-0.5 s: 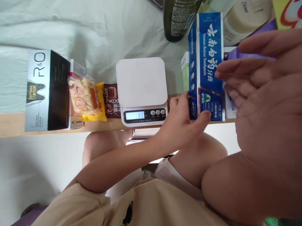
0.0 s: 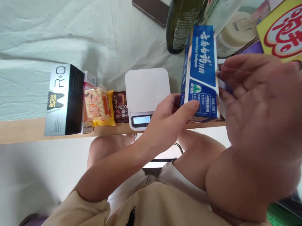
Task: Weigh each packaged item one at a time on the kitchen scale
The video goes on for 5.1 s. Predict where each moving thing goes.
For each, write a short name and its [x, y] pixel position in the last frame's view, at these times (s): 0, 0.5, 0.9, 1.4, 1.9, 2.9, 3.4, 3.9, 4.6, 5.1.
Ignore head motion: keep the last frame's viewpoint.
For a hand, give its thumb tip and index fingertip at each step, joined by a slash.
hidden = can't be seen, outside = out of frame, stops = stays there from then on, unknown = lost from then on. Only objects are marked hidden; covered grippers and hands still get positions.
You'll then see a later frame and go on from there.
blue Yunnan Baiyao toothpaste box: [201, 73] [192, 56] [145, 64] [138, 76] [138, 76] [154, 61] [88, 83] [37, 100] [47, 93] [47, 93]
left hand: [202, 98]/[195, 101] [201, 119]/[181, 119] [148, 89]/[141, 108] [132, 64]/[128, 89] [109, 70]/[114, 102] [146, 78]/[149, 67] unknown
right hand: [234, 77]/[219, 66] [197, 97]/[209, 62] [160, 99]/[160, 71] [174, 92]/[165, 74] [176, 93]/[165, 78] unknown

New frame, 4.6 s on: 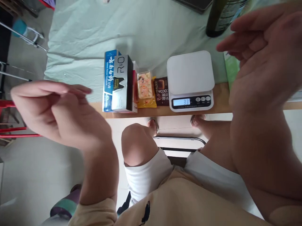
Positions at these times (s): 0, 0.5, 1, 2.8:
green and white toothpaste box: [232, 69] [232, 69] [254, 61] [195, 41]
left hand: [160, 81]/[151, 72] [265, 103]/[249, 83] [265, 91]/[241, 73] [186, 78]/[192, 63]
right hand: [269, 26]/[222, 33] outside/[274, 50] outside/[281, 54] [203, 73]/[198, 57]

